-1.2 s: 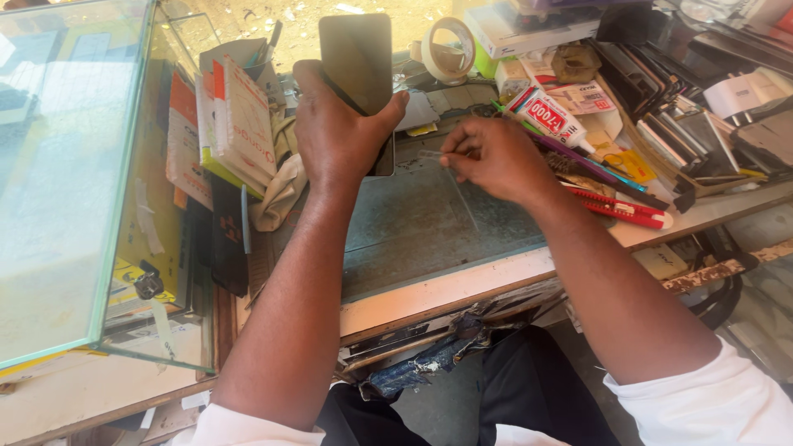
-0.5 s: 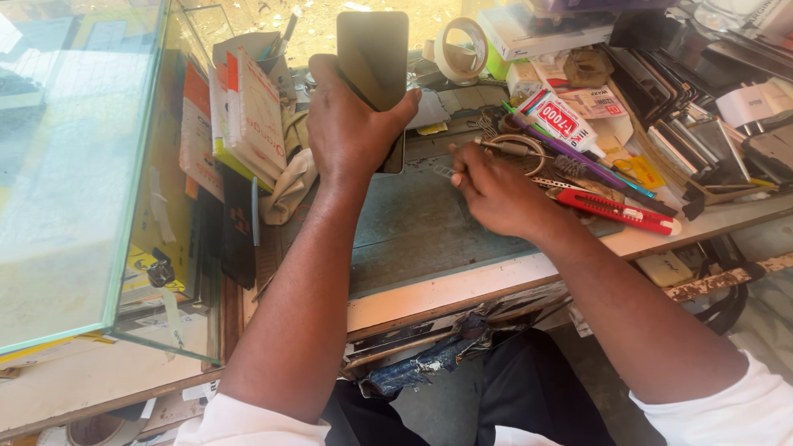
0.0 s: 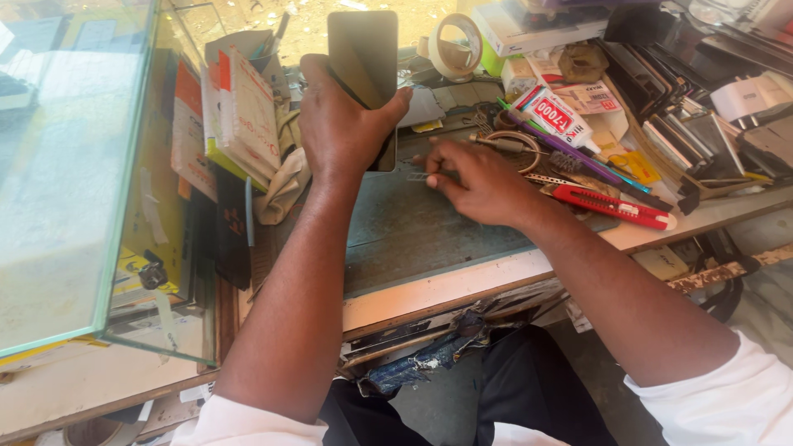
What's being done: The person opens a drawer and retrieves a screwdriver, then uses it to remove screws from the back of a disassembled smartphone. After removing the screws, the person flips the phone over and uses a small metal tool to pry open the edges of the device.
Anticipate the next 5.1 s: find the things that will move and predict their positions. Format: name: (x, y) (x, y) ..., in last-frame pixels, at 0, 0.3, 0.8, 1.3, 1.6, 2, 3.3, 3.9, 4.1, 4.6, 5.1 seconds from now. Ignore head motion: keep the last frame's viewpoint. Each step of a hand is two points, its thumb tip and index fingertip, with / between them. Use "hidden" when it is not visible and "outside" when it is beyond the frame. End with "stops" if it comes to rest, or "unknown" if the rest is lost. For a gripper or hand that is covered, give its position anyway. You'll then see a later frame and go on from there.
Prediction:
black smartphone: (364, 87) (360, 86) (358, 88) (369, 92) (374, 99) (373, 96) (383, 209) (405, 223) (409, 226) stops
thin metal pry tool: hidden hidden hidden (574, 213) (586, 196) (569, 137) (459, 223) (501, 204) (510, 219) (495, 226) (484, 225)
left hand: (405, 92)/(339, 72) (403, 91)/(333, 73) (398, 94)/(329, 71) (409, 104)/(342, 74) (401, 86)/(363, 84) (381, 67)/(368, 73) (376, 190)/(354, 149) (388, 226)/(376, 214) (396, 229)/(384, 218) (400, 232)/(390, 218) (400, 234)/(391, 218)
right hand: (430, 181)/(434, 169) (427, 180)/(432, 172) (428, 185)/(434, 176) (564, 212)/(548, 202) (581, 206)/(574, 193) (572, 136)/(579, 128) (431, 227)/(434, 205) (499, 212)/(491, 192) (496, 227)/(495, 214) (492, 231)/(498, 222) (486, 237)/(488, 226)

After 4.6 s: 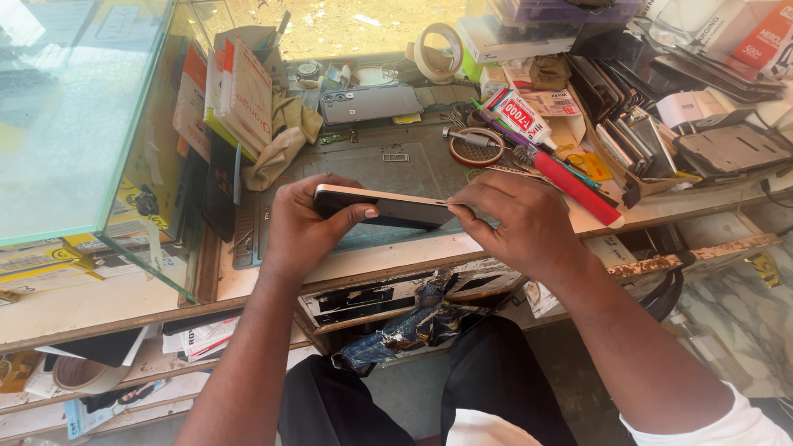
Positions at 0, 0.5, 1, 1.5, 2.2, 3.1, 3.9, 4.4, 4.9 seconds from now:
black smartphone: (383, 207) (383, 208) (380, 208) (363, 189) (412, 167) (412, 146) (419, 185) (417, 195) (441, 196)
thin metal pry tool: (456, 206) (446, 204) (398, 204) (358, 173) (447, 128) (458, 119) (502, 179) stops
left hand: (374, 210)/(367, 197) (374, 211)/(368, 197) (373, 211)/(366, 196) (376, 190)/(370, 171) (431, 157)/(415, 133) (455, 145)/(418, 118) (462, 200)/(454, 159) (457, 188)/(455, 185) (434, 219)/(441, 175)
right hand: (454, 211)/(459, 202) (447, 215)/(449, 205) (413, 210)/(408, 197) (373, 183)/(365, 160) (449, 135)/(452, 123) (462, 120)/(449, 105) (487, 178)/(489, 162) stops

